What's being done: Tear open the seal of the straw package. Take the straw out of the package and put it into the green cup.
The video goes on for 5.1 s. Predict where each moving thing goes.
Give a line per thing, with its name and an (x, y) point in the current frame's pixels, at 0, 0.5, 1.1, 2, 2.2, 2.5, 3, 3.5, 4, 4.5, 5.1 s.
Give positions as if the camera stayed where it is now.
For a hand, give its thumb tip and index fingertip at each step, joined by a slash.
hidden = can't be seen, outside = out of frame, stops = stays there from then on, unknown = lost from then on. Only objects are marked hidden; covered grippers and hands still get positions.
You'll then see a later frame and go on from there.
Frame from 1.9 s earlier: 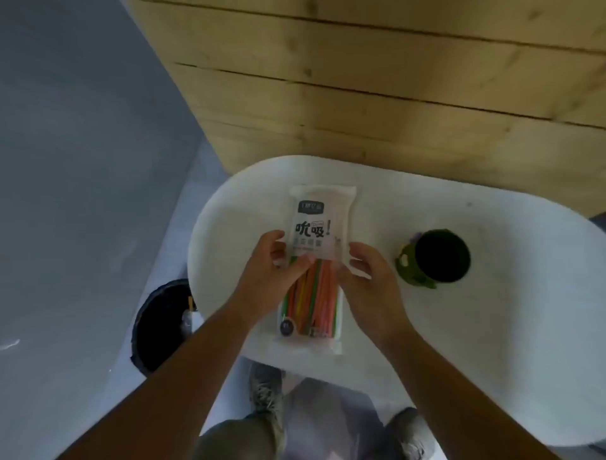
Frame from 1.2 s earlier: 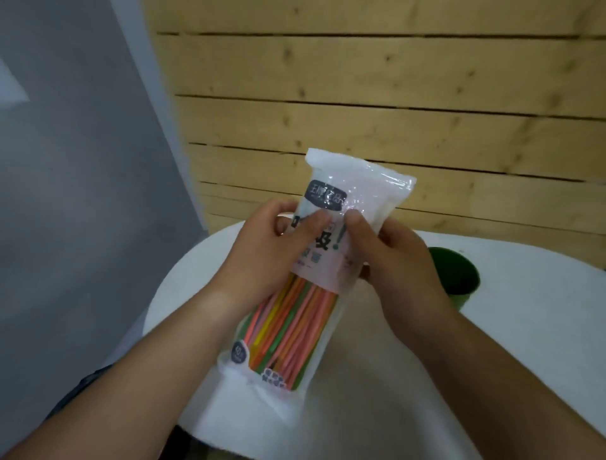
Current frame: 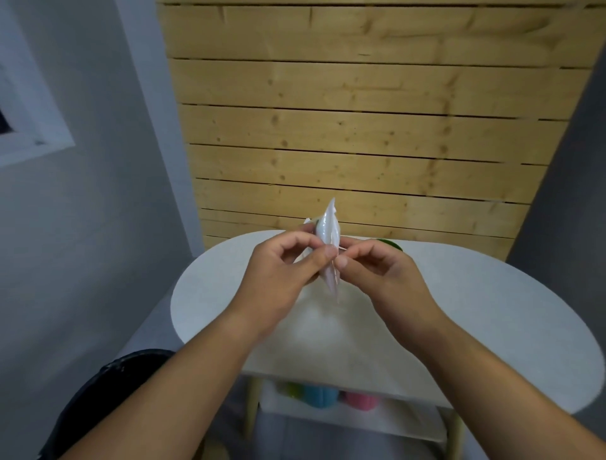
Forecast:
white plastic straw package: (328, 245) (328, 247) (326, 248) (337, 248) (323, 254) (305, 251) (292, 202) (250, 215) (246, 237) (240, 245) (248, 250)
left hand: (329, 254)/(329, 254) (329, 255)/(331, 253) (327, 255)/(333, 259) (330, 241)/(321, 246) (312, 240)/(328, 262) (276, 224)/(315, 227) (336, 203)/(324, 194) (308, 217)/(300, 211) (291, 226)/(290, 221) (284, 227)/(280, 226) (289, 230)/(284, 231)
right hand: (337, 262)/(338, 263) (337, 265)/(337, 263) (334, 258)/(335, 273) (377, 240)/(356, 232) (384, 240)/(367, 231) (377, 247)/(359, 241) (389, 242)/(344, 240) (367, 243)/(353, 257) (367, 245)/(360, 252) (373, 240)/(369, 245) (364, 228)/(349, 236)

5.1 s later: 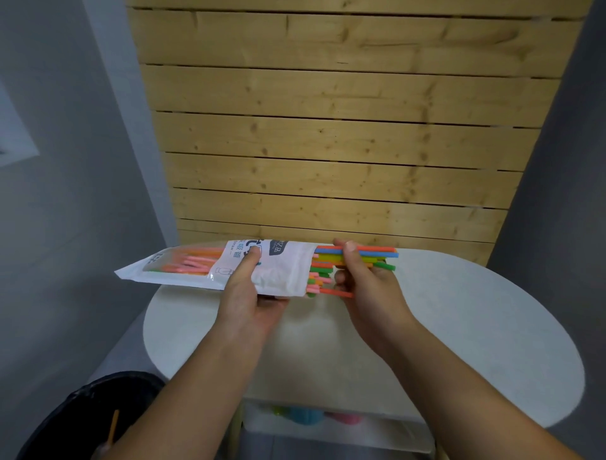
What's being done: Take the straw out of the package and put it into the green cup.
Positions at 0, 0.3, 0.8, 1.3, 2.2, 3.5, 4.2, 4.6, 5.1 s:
white plastic straw package: (223, 267) (217, 270) (217, 269) (234, 268) (243, 267) (245, 259) (238, 260) (231, 261) (238, 263)
bunch of orange, blue and yellow straws: (331, 255) (340, 250) (380, 241) (446, 244) (410, 238) (415, 236) stops
bunch of pink, blue, red and green straws: hidden hidden hidden hidden hidden (341, 280) (343, 270) (340, 260) (344, 258)
left hand: (267, 244)/(262, 245) (260, 246)/(256, 248) (256, 245)/(253, 247) (274, 248)/(273, 249) (284, 252)/(280, 251) (289, 247)/(287, 241) (283, 246)/(278, 241) (277, 243)/(272, 241) (283, 246)/(278, 243)
right hand: (344, 242)/(329, 249) (373, 234)/(357, 247) (412, 226)/(403, 233) (475, 227)/(467, 235) (401, 232)/(404, 239) (340, 271)/(339, 277) (357, 266)/(356, 267) (365, 247)/(355, 256) (360, 238)/(343, 236)

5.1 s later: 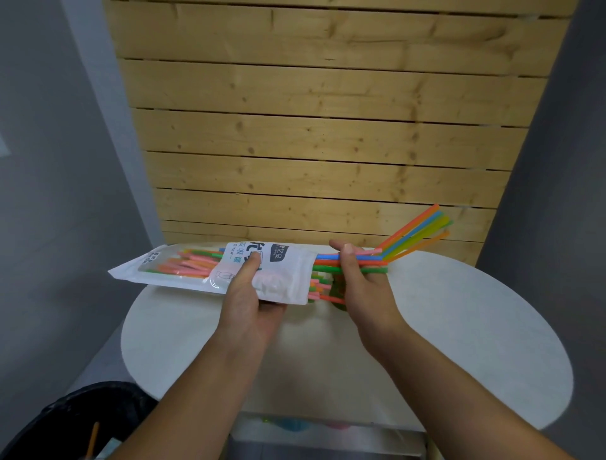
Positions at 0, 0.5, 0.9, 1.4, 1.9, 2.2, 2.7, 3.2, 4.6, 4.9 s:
white plastic straw package: (220, 268) (216, 275) (207, 275) (202, 274) (194, 276) (200, 274) (203, 274) (195, 272) (209, 276) (208, 274)
bunch of pink, blue, red and green straws: (329, 263) (338, 256) (347, 254) (359, 253) (453, 226) (425, 244) (394, 248) (399, 245) hidden hidden
bunch of green and orange straws: hidden hidden hidden hidden (309, 268) (318, 272) (318, 277) (316, 266) (393, 248) (395, 249)
left hand: (267, 250)/(263, 247) (261, 252)/(255, 251) (252, 251)/(248, 249) (249, 252)/(244, 250) (242, 254)/(240, 252) (248, 254)/(246, 251) (250, 255)/(250, 251) (243, 249)/(242, 244) (254, 260)/(257, 256) (253, 256)/(256, 251)
right hand: (347, 241)/(329, 239) (375, 231)/(355, 242) (393, 229)/(368, 243) (403, 229)/(391, 246) (500, 201)/(476, 214) (448, 214)/(432, 237) (386, 239)/(390, 243) (346, 271)/(327, 301) (388, 241)/(386, 250) (370, 257)/(390, 277)

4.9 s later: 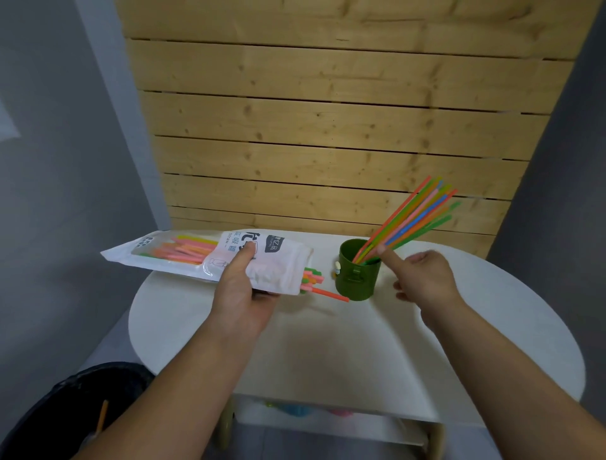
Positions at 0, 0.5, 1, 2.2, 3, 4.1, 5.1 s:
white plastic straw package: (214, 258) (219, 255) (207, 257) (199, 263) (208, 262) (216, 258) (207, 258)
bunch of green and pink straws: hidden (319, 276) (325, 265) (382, 234) (416, 238) (410, 229) (410, 229)
bunch of green, pink and red straws: hidden hidden hidden hidden hidden (324, 277) (331, 266)
left hand: (260, 241)/(263, 237) (266, 238)/(268, 232) (256, 238)/(256, 234) (247, 242)/(245, 240) (256, 243)/(254, 241) (265, 240)/(263, 237) (259, 241)/(251, 240)
right hand: (380, 244)/(399, 266) (324, 271)/(320, 275) (358, 262)/(353, 265) (432, 215)/(411, 222) (434, 213)/(419, 233) (359, 250)/(343, 278) (329, 263)/(318, 268)

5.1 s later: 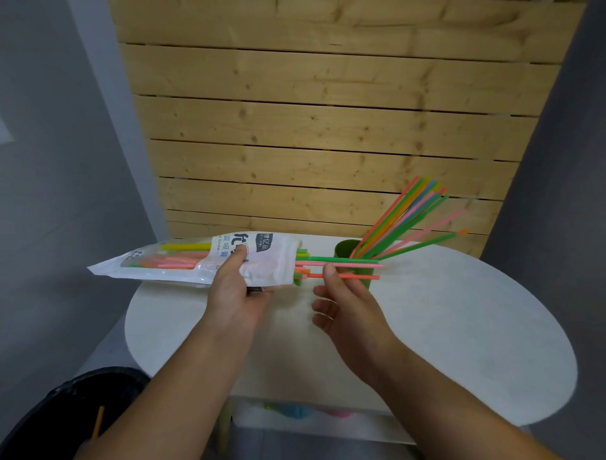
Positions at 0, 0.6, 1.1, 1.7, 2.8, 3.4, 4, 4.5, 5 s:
white plastic straw package: (204, 261) (190, 261) (206, 259) (216, 258) (217, 242) (212, 261) (218, 263) (213, 265) (211, 268)
bunch of green, pink and red straws: (327, 267) (370, 254) (435, 241) (392, 233) hidden hidden hidden hidden hidden
bunch of thick yellow and green straws: hidden hidden hidden hidden (330, 281) (326, 268) (332, 262) (347, 256) (433, 240)
left hand: (255, 243)/(247, 242) (239, 243)/(235, 241) (257, 244)/(250, 240) (263, 243)/(261, 238) (272, 241)/(263, 232) (260, 248)/(261, 243) (267, 251)/(267, 246) (262, 251)/(259, 247) (260, 253)/(256, 250)
right hand: (325, 264)/(314, 269) (401, 237)/(391, 244) (451, 222)/(439, 234) (384, 230)/(384, 231) (336, 264)/(322, 274) (353, 266)/(349, 270) (339, 255)/(337, 256) (374, 241)/(366, 246) (468, 219)/(455, 225)

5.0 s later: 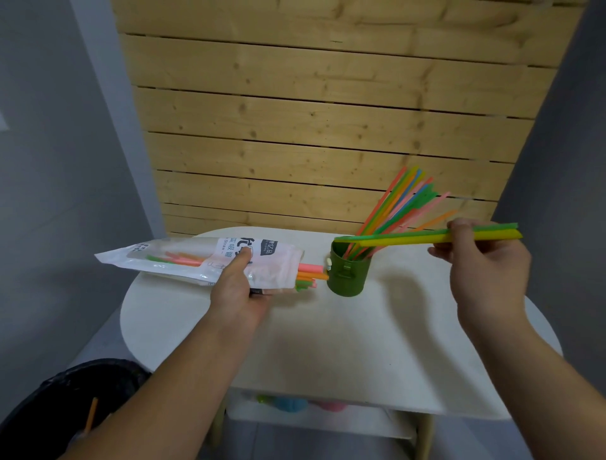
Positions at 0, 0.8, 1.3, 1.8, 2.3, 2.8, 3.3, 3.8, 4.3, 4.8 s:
white plastic straw package: (208, 261) (214, 258) (216, 256) (213, 253) (205, 252) (198, 254) (208, 260) (189, 260) (196, 258) (201, 259)
bunch of thick yellow and green straws: (428, 236) (387, 229) (388, 234) (390, 233) (390, 233) (390, 233) (390, 233) (390, 233) hidden hidden
bunch of thick pink and orange straws: (312, 272) (315, 283) (318, 283) (319, 280) (324, 265) (322, 260) (331, 254) (393, 238) (423, 229) (388, 234)
left hand: (258, 247)/(253, 244) (261, 249)/(258, 244) (263, 246)/(261, 241) (265, 243)/(262, 239) (253, 241)/(252, 237) (250, 238)/(244, 236) (258, 245)/(255, 243) (241, 244)/(237, 243) (246, 245)/(243, 243) (250, 247)/(247, 243)
right hand: (463, 216)/(450, 222) (367, 226)/(369, 241) (364, 234)/(372, 238) (327, 263)/(326, 272) (348, 268)/(347, 266) (319, 274)/(317, 270) (347, 240)/(328, 244) (433, 221)/(413, 228) (442, 207)/(425, 228) (376, 221)/(374, 241)

